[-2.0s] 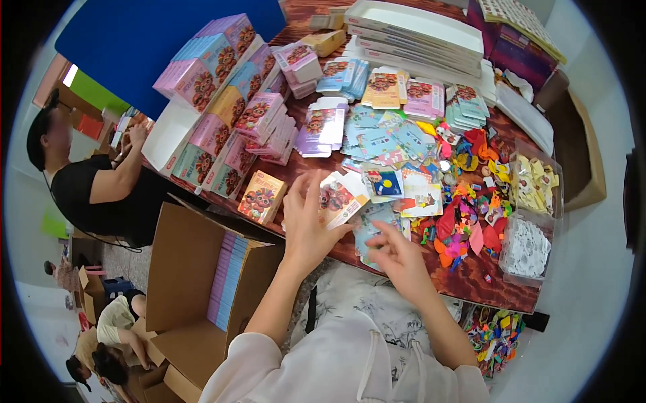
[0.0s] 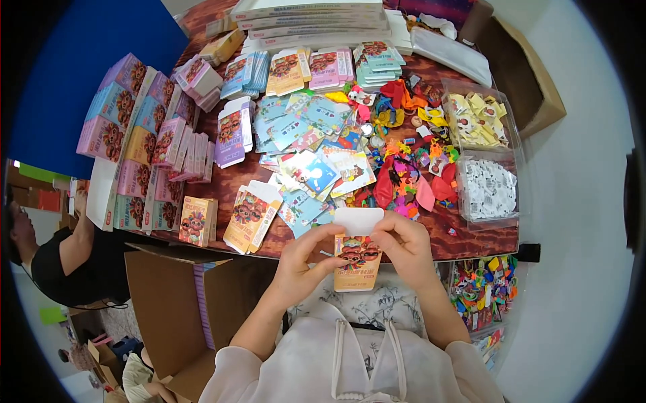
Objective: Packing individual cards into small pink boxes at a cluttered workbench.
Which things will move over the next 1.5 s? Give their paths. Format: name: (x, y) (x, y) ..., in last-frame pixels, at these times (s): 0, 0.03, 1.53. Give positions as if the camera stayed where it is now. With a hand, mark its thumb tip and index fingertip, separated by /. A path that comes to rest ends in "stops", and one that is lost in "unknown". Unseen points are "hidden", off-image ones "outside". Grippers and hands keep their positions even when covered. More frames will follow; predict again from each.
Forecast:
orange printed card box: (356, 257) (357, 257) (339, 225)
left hand: (340, 260)/(339, 226) (341, 261)/(341, 227) (359, 250)/(336, 188)
right hand: (372, 237)/(369, 223) (371, 238)/(367, 224) (361, 213)/(356, 203)

